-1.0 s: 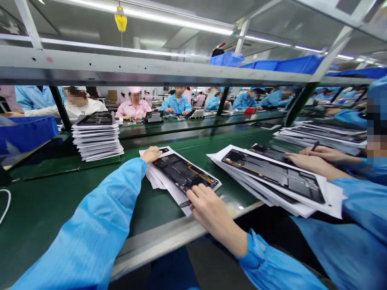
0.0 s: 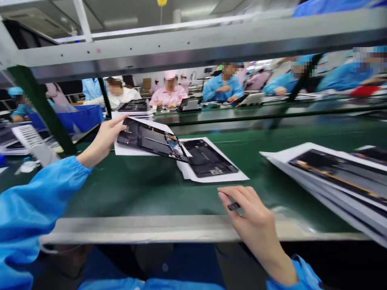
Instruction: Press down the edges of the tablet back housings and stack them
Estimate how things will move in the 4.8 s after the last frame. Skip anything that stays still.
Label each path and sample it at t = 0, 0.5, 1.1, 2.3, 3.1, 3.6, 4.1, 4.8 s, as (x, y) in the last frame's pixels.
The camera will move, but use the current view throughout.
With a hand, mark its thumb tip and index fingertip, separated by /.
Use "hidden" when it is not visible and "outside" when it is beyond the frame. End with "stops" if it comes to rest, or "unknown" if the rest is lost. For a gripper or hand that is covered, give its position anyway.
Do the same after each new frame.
black tablet back housing on white sheet: (181, 183) (136, 197) (144, 199) (146, 197) (141, 194) stops
black tweezers: (233, 206) (165, 196) (165, 179) (176, 247) (149, 219) (126, 238) (122, 240) (122, 234)
right hand: (221, 194)/(216, 194) (160, 196)/(157, 195) (160, 182)/(158, 176) (173, 228)/(171, 237) (141, 212)/(135, 215) (122, 221)/(119, 219) (119, 222)/(116, 231) (118, 217)/(115, 225)

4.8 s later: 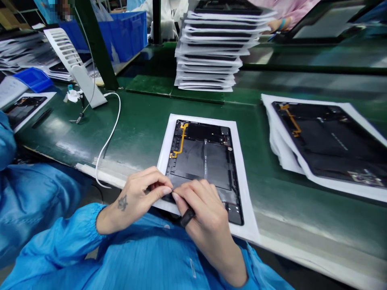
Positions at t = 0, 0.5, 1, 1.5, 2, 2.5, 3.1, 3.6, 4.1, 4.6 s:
black tweezers: (187, 216) (183, 228) (178, 225) (199, 211) hidden hidden hidden hidden (236, 232) (191, 198)
left hand: (169, 185)/(171, 189) (160, 190)/(165, 190) (146, 191)/(158, 185) (155, 200)/(163, 192) (164, 199)/(176, 168) (169, 198)/(177, 170) (170, 197)/(177, 172) (171, 199)/(177, 172) (145, 188)/(159, 185) (151, 201)/(162, 200)
right hand: (179, 191)/(174, 199) (183, 201)/(168, 194) (181, 201)/(166, 192) (183, 225)/(186, 177) (192, 201)/(168, 188) (186, 197)/(170, 190) (171, 199)/(172, 200) (169, 197)/(172, 201) (210, 216)/(193, 190) (184, 199)/(167, 187)

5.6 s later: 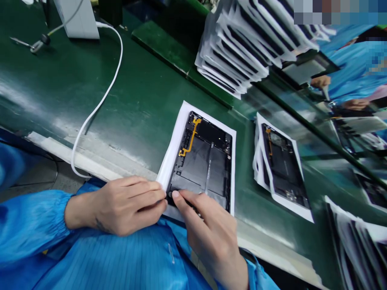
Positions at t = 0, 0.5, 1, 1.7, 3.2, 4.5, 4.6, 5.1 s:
black tablet back housing on white sheet: (203, 161) (203, 161) (203, 161) (203, 161) (203, 161) (203, 161) (203, 161) (197, 165)
black tweezers: (195, 209) (235, 240) (207, 275) (237, 262) (219, 229) (229, 268) (260, 286) (260, 276)
left hand: (159, 209)/(163, 204) (148, 197)/(163, 193) (157, 201)/(172, 194) (165, 206)/(180, 197) (166, 197)/(174, 196) (175, 209)/(190, 205) (166, 195)/(187, 195) (201, 167)/(170, 130)
right hand: (186, 205)/(173, 196) (211, 216)/(220, 200) (182, 228)/(180, 222) (206, 225)/(208, 220) (189, 208)/(181, 209) (203, 234)/(197, 233) (223, 241)/(223, 241) (240, 247)/(242, 251)

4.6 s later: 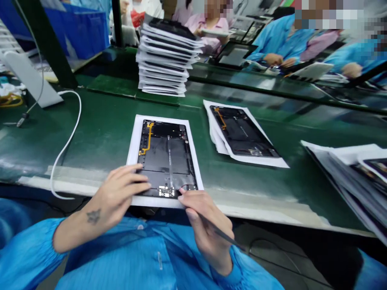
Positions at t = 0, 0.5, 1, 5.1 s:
black tablet back housing on white sheet: (165, 159) (164, 160) (160, 152) (212, 106)
black tweezers: (213, 227) (215, 221) (240, 230) (200, 176)
left hand: (131, 186)/(149, 181) (146, 156)/(130, 141) (143, 142)/(135, 137) (223, 81)/(219, 85)
right hand: (186, 207)/(177, 203) (193, 204)/(188, 203) (231, 232)/(208, 222) (194, 180)/(189, 181)

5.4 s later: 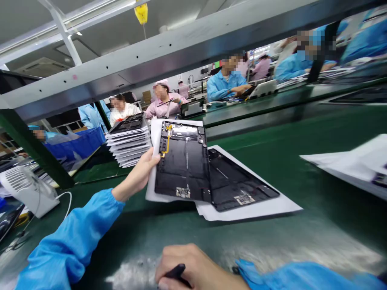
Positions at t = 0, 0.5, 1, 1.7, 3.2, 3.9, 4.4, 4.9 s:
black tablet back housing on white sheet: (183, 161) (178, 188) (178, 189) (180, 194) (182, 192) (181, 192) (182, 192) (176, 192)
black tweezers: (172, 274) (174, 252) (174, 255) (173, 261) (175, 286) hidden hidden hidden
left hand: (167, 155)/(168, 149) (158, 182)/(162, 168) (160, 183)/(163, 172) (160, 185)/(163, 174) stops
right hand: (158, 285)/outside (159, 253)/(163, 272) (160, 254)/(163, 272) (159, 261)/(160, 279) (162, 285)/outside unknown

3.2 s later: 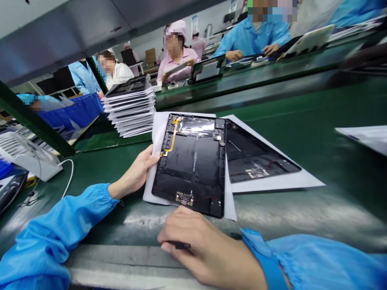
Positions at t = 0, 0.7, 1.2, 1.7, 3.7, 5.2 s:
black tablet back housing on white sheet: (192, 164) (190, 163) (191, 163) (184, 163) hidden (98, 87)
black tablet back housing on white sheet: (254, 151) (254, 151) (254, 151) (254, 151) (239, 150) (180, 143)
black tweezers: (177, 245) hidden hidden hidden (224, 129) (241, 143)

